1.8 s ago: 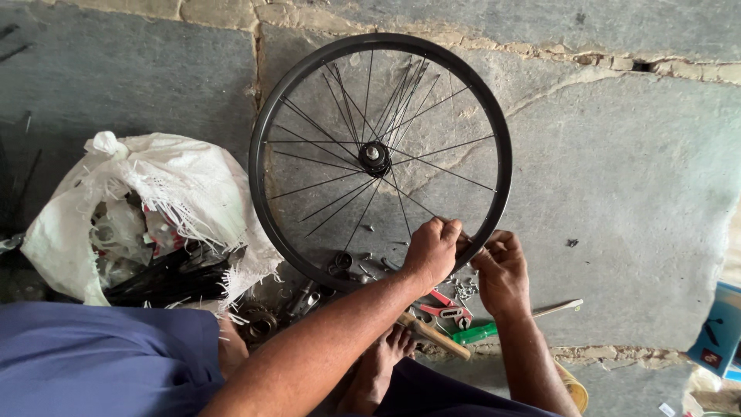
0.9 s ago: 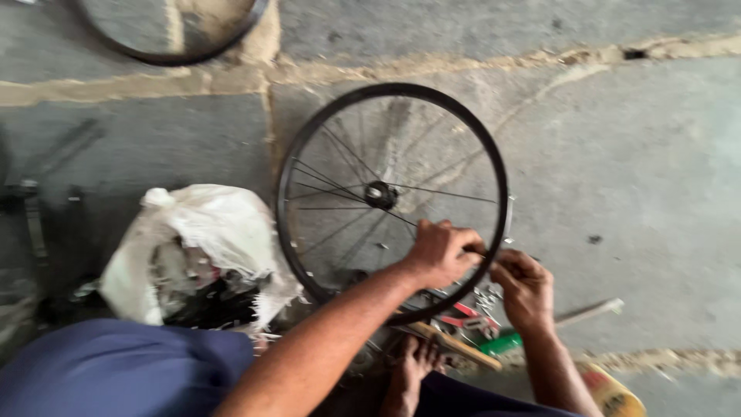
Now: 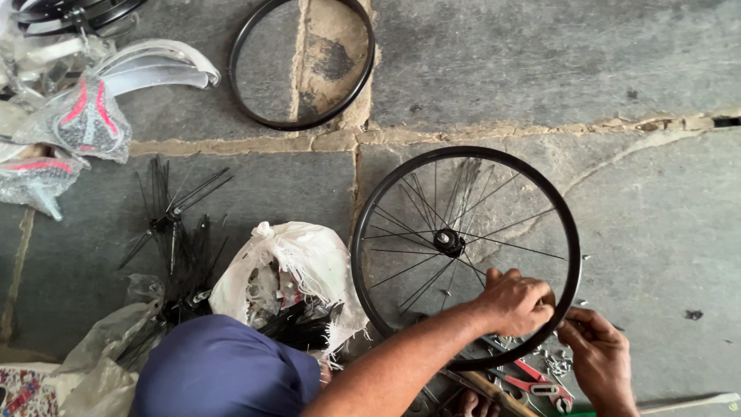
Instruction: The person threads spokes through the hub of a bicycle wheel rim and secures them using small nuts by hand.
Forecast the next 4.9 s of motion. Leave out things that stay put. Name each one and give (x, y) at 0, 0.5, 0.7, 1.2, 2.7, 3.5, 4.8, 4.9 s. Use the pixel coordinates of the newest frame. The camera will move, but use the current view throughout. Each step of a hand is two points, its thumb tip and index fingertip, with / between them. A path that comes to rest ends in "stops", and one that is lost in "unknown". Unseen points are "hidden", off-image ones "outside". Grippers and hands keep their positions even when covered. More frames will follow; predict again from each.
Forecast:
black spoked bicycle wheel: (463, 256) (461, 253) (461, 252) (461, 253) (455, 247) (483, 265) (485, 254) (485, 254)
left hand: (545, 311)/(541, 306) (549, 309)/(541, 308) (550, 308)/(539, 310) (545, 309)/(540, 308) (546, 296)/(537, 297) (400, 185)/(401, 175) (392, 205)/(387, 196) (398, 204)/(392, 193)
right hand: (561, 324)/(561, 314) (559, 324)/(560, 319) (560, 323)/(559, 317) (556, 326)/(559, 316) (559, 316)/(556, 305) (581, 332)/(592, 314) (590, 325)/(597, 311) (603, 335)/(591, 326)

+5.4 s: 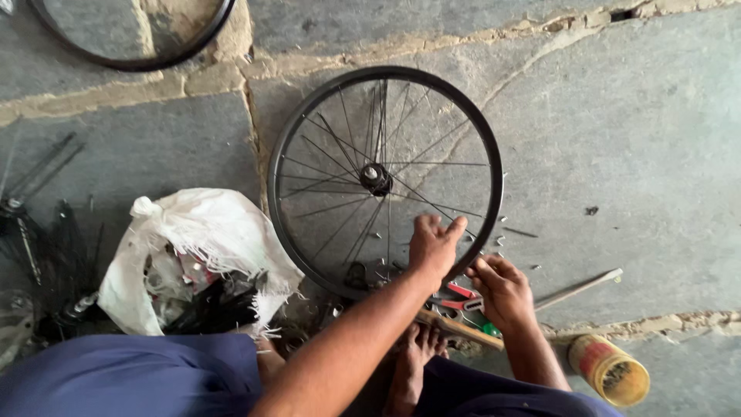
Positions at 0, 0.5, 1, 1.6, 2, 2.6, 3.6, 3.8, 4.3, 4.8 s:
left hand: (464, 222)/(446, 225) (456, 253)/(461, 258) (467, 239)/(472, 245) (464, 239)/(464, 237) (464, 239)/(463, 238) (461, 240)/(461, 238) (467, 244)/(450, 240) (464, 246)/(454, 238) (462, 238)/(457, 234) (465, 232)/(457, 234)
right hand: (482, 265)/(477, 259) (496, 263)/(490, 256) (525, 267)/(516, 252) (502, 260)/(497, 252) (489, 264)/(490, 260) (485, 262)/(485, 260) (477, 262)/(480, 253) (475, 261)/(478, 253) (470, 253)/(471, 244) (474, 247)/(476, 238)

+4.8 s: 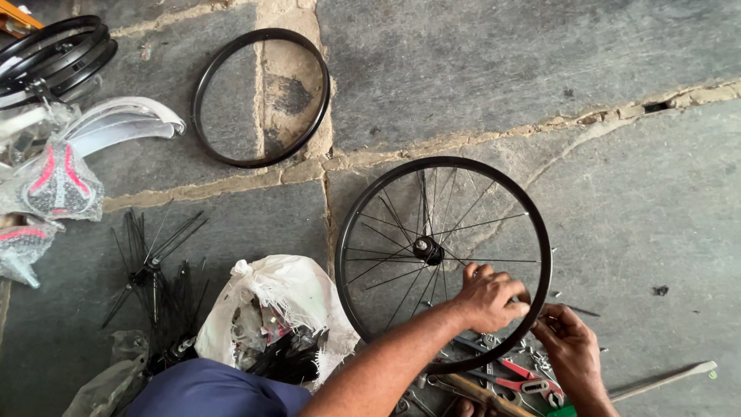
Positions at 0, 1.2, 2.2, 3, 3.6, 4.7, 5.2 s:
left hand: (522, 304)/(515, 306) (518, 304)/(514, 303) (462, 286)/(451, 280) (421, 252)/(421, 269) (405, 241)/(408, 237) (446, 295)/(439, 297) (478, 320)/(478, 328)
right hand: (533, 320)/(535, 312) (530, 320)/(530, 307) (520, 313)/(514, 307) (523, 311)/(517, 332) (531, 312)/(520, 327) (509, 321)/(509, 329) (543, 317)/(529, 311)

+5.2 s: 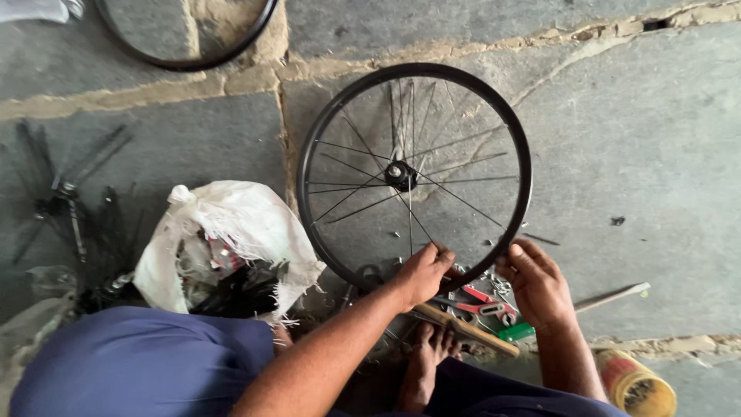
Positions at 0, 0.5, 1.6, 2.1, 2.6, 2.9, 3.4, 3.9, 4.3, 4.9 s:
black spoked bicycle wheel: (413, 181) (401, 177) (402, 175) (403, 177) (405, 176) (404, 176) (403, 177) (397, 176) (397, 178) (401, 182)
left hand: (452, 254)/(451, 261) (476, 227)/(483, 238) (483, 221)/(492, 234) (486, 220)/(496, 236) (488, 220)/(498, 236) (487, 220)/(498, 237) (486, 221)/(495, 240) (484, 226)/(482, 217) (486, 233)/(480, 237) (487, 234)/(480, 234)
right hand: (519, 250)/(505, 244) (545, 252)/(535, 256) (509, 245)/(527, 242) (511, 247)/(530, 248) (515, 244)/(532, 249) (513, 244)/(532, 248) (511, 246)/(530, 250) (504, 247)/(504, 236) (499, 249)/(503, 234) (498, 248)/(499, 239)

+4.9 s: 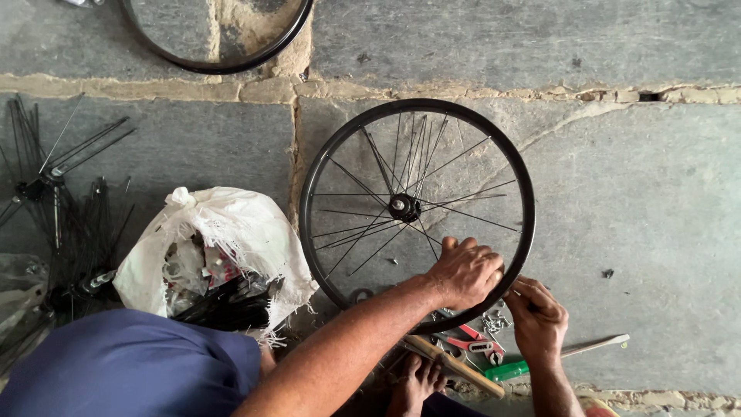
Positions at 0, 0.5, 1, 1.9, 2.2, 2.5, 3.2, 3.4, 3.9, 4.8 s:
left hand: (497, 277)/(487, 275) (489, 283)/(489, 276) (489, 282)/(493, 276) (490, 277)/(485, 274) (493, 276)/(486, 272) (494, 272)/(481, 272) (493, 272)/(485, 269) (493, 277)/(487, 266) (406, 161)/(405, 153) (310, 148)/(311, 126)
right hand: (506, 292)/(508, 283) (505, 293)/(510, 282) (502, 291)/(507, 280) (499, 291)/(506, 279) (502, 292)/(508, 279) (501, 287)/(509, 273) (501, 288)/(507, 277) (502, 289)/(507, 277) (512, 293)/(532, 265) (511, 290)/(529, 262)

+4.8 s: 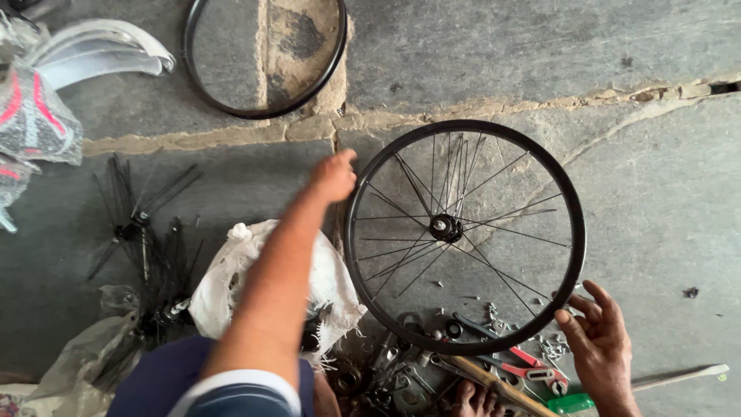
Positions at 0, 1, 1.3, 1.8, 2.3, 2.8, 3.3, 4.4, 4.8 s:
black spoked bicycle wheel: (464, 236) (441, 223) (442, 233) (447, 231) (489, 208) (510, 259) (510, 259) (510, 259) (509, 218)
left hand: (353, 176)/(354, 156) outside/(473, 411) outside/(478, 411) outside outside/(400, 407) (227, 361)/(221, 347) (535, 382)/(508, 292) (567, 316)/(553, 312) (598, 274)/(593, 260)
right hand: (563, 315)/(585, 284) (526, 291)/(548, 275) (523, 289)/(548, 271) (530, 287)/(554, 269) (583, 297)/(615, 291) (593, 346)/(599, 345) (500, 345)/(491, 334) (623, 362)/(609, 364) (602, 335)/(590, 334)

